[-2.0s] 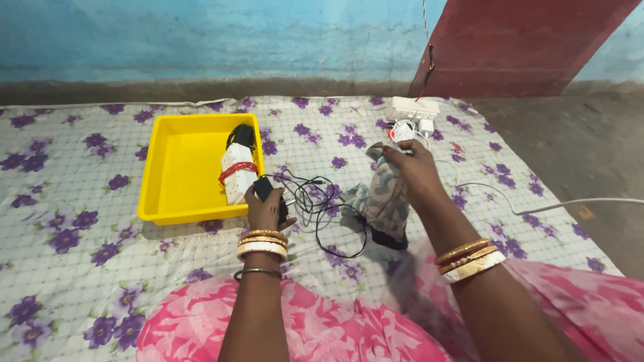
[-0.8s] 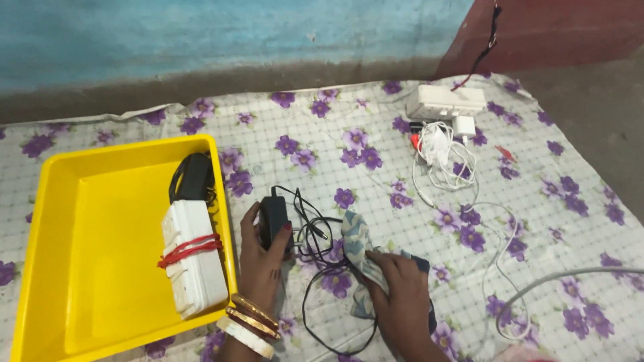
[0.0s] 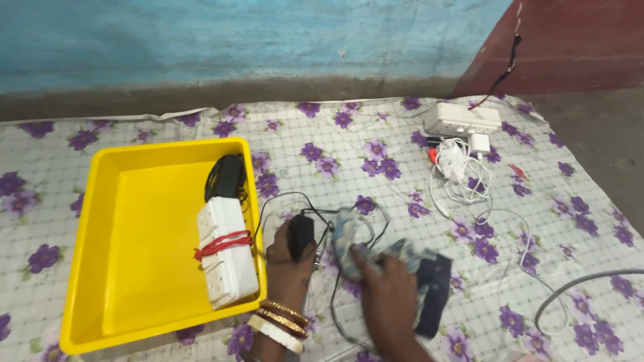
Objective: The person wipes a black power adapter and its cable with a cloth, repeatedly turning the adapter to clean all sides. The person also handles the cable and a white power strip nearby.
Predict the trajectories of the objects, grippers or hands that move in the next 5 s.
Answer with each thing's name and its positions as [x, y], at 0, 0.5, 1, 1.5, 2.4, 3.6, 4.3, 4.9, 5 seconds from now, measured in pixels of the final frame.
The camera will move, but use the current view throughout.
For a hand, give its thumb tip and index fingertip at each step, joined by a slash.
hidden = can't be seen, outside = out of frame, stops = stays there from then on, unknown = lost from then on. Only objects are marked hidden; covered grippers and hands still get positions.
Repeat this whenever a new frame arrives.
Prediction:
black power adapter with cable: [301, 235] [322, 253] [323, 261] [323, 249] [318, 260] [311, 255] [313, 250] stops
grey patterned cloth with dark band: [392, 263] [406, 225] [396, 267] [394, 271] [391, 268] [387, 278] [385, 277] [384, 281] [380, 271]
left hand: [315, 248]/[290, 220] [334, 274]/[305, 231] [340, 293]/[306, 235] [330, 277]/[315, 243] [330, 292]/[306, 259] [320, 278]/[297, 244] [324, 277]/[303, 255] stops
right hand: [369, 280]/[354, 246] [422, 234]/[424, 206] [343, 267]/[332, 243] [331, 276]/[328, 262] [320, 231]/[329, 224] [315, 236]/[316, 227] [315, 227]/[317, 221] [317, 228]/[320, 222] [314, 222]/[320, 219]

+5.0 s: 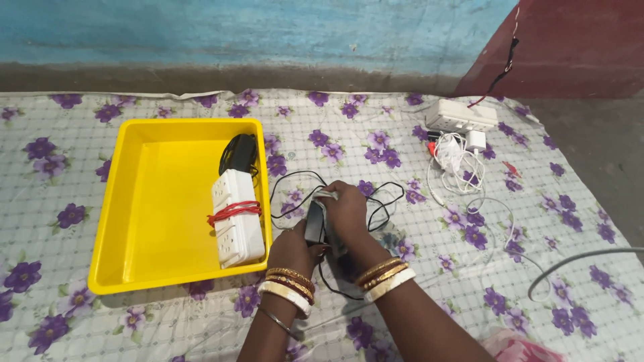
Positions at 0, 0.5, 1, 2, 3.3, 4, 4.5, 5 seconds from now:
black power adapter with cable: [315, 222] [315, 224] [319, 215] [317, 226] [318, 217] [312, 215] [322, 200] [320, 193]
grey patterned cloth with dark band: [376, 244] [379, 255] [378, 260] [378, 253] [346, 260] [372, 245] [366, 244] [370, 248]
left hand: [324, 250]/[306, 229] [320, 248]/[307, 230] [317, 245]/[308, 224] [323, 249]/[308, 233] [320, 241]/[308, 222] [309, 235]/[303, 225] [325, 215]/[321, 199] [342, 207]/[342, 210]
right hand: [318, 197]/[324, 194] [325, 211]/[323, 203] [326, 232]/[320, 222] [324, 205]/[326, 200] [324, 191]/[326, 186] [321, 198]/[320, 191] [388, 216]/[382, 215] [375, 233]/[366, 242]

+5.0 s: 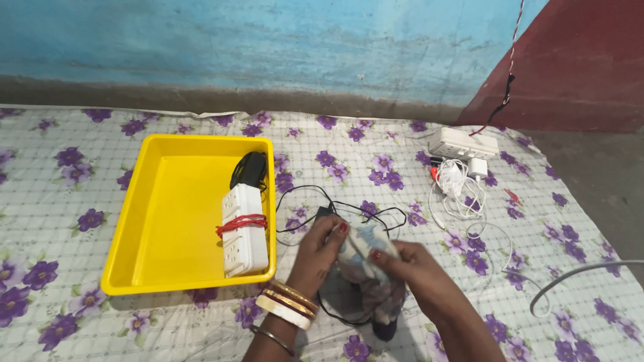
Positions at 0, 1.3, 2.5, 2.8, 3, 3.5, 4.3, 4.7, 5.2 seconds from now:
black power adapter with cable: [325, 214] [326, 219] [328, 220] [327, 229] [334, 233] [308, 207] [299, 216] [311, 208] [305, 206]
grey patterned cloth with dark band: [370, 269] [332, 240] [333, 242] [354, 251] [374, 269] [393, 231] [324, 266] [327, 223] [318, 233]
left hand: [345, 228]/[345, 231] [322, 254]/[309, 235] [315, 253]/[310, 240] [325, 249]/[314, 240] [333, 229]/[319, 226] [273, 202]/[292, 192] [281, 207]/[289, 183] [309, 215]/[313, 190] [295, 212]/[294, 185]
right hand: [375, 255]/[367, 263] [339, 260]/[325, 239] [328, 271]/[327, 250] [346, 255]/[363, 220] [390, 242]/[383, 236] [416, 210]/[426, 189] [322, 261]/[327, 234] [336, 235]/[342, 203] [310, 249]/[323, 213]

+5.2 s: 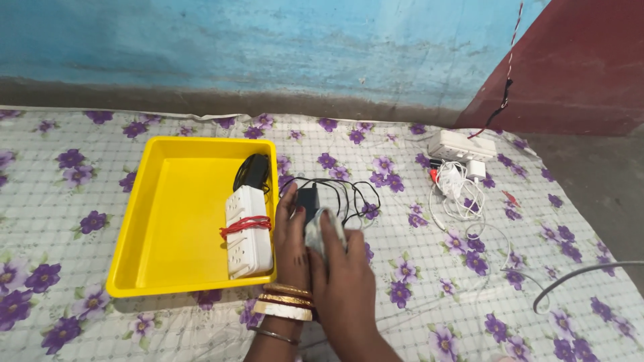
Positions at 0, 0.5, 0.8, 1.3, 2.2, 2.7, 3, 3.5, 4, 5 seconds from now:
black power adapter with cable: [307, 207] [317, 216] [299, 219] [310, 220] [298, 215] [297, 214] [275, 208] [315, 219] [304, 216] [308, 215]
grey patterned cloth with dark band: [321, 234] [335, 215] [316, 269] [334, 259] [369, 273] [373, 274] [377, 268] [336, 257] [353, 268] [345, 257]
left hand: [297, 213]/[296, 187] [312, 221]/[309, 196] [279, 215]/[286, 190] [291, 209]/[307, 185] [285, 205]/[297, 179] [278, 203]/[285, 181] [253, 201]/[257, 178] [292, 207]/[306, 188] [278, 205]/[299, 181] [283, 204]/[305, 182]
right hand: [313, 250]/[326, 215] [337, 225]/[336, 199] [323, 290]/[321, 247] [345, 248]/[340, 216] [402, 245]/[408, 239] [407, 254]/[436, 237] [416, 243]/[450, 237] [349, 235]/[349, 209] [378, 249]/[376, 222] [366, 237]/[362, 218]

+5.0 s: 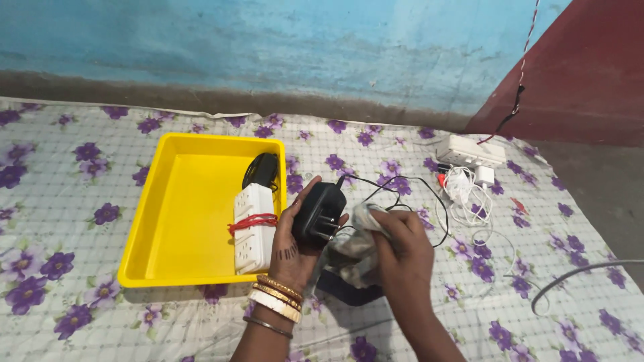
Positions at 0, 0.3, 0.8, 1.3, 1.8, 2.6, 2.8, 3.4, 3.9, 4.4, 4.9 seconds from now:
black power adapter with cable: [319, 214] [302, 207] [313, 216] [312, 224] [326, 224] [318, 243] [320, 226] [371, 237] [341, 243] [328, 225] [335, 236]
grey patterned cloth with dark band: [354, 256] [340, 276] [338, 250] [344, 268] [339, 278] [345, 281] [350, 245] [405, 273] [381, 261] [363, 251] [382, 248]
left hand: [295, 203]/[317, 182] [282, 202]/[291, 177] [296, 208]/[301, 187] [299, 210]/[295, 192] [310, 214]/[301, 204] [296, 248]/[310, 238] [297, 247]/[303, 238] [343, 262]/[349, 249] [319, 259]/[329, 252] [294, 258]/[309, 247] [312, 255]/[321, 249]
right hand: [375, 238]/[372, 218] [356, 269]/[342, 249] [347, 272]/[326, 252] [364, 250]/[358, 226] [351, 238]/[355, 204] [349, 256]/[331, 231] [340, 286]/[322, 263] [415, 254]/[416, 220] [386, 268]/[381, 233] [354, 301]/[340, 274] [387, 272]/[372, 244]

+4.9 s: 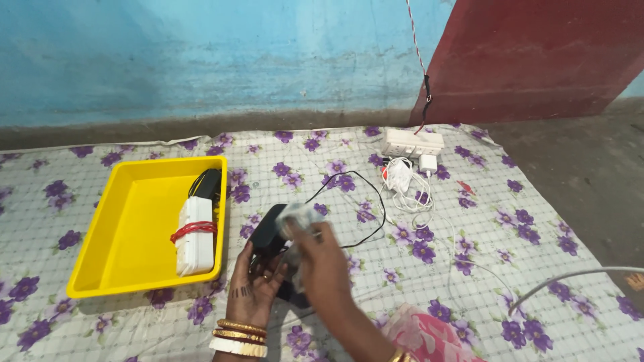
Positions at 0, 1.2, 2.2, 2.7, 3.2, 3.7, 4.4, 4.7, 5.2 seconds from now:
black power adapter with cable: [270, 230] [270, 231] [270, 224] [249, 225] [265, 226] [276, 225] [276, 228] [281, 239] [268, 226]
grey patterned cloth with dark band: [297, 233] [299, 240] [304, 234] [294, 251] [320, 254] [273, 247] [268, 250] [309, 232] [262, 257]
left hand: [246, 249]/[260, 243] [242, 248]/[256, 243] [244, 247]/[257, 240] [220, 247]/[234, 243] [237, 247]/[248, 242] [244, 245]/[259, 234] [243, 243]/[260, 234] [257, 244]/[267, 236] [237, 245]/[259, 234]
right hand: [304, 254]/[287, 231] [312, 248]/[293, 225] [312, 248]/[294, 221] [309, 241]/[299, 214] [325, 227]/[334, 200] [283, 275]/[264, 242] [283, 280]/[262, 244] [315, 250]/[307, 212] [276, 280]/[252, 249]

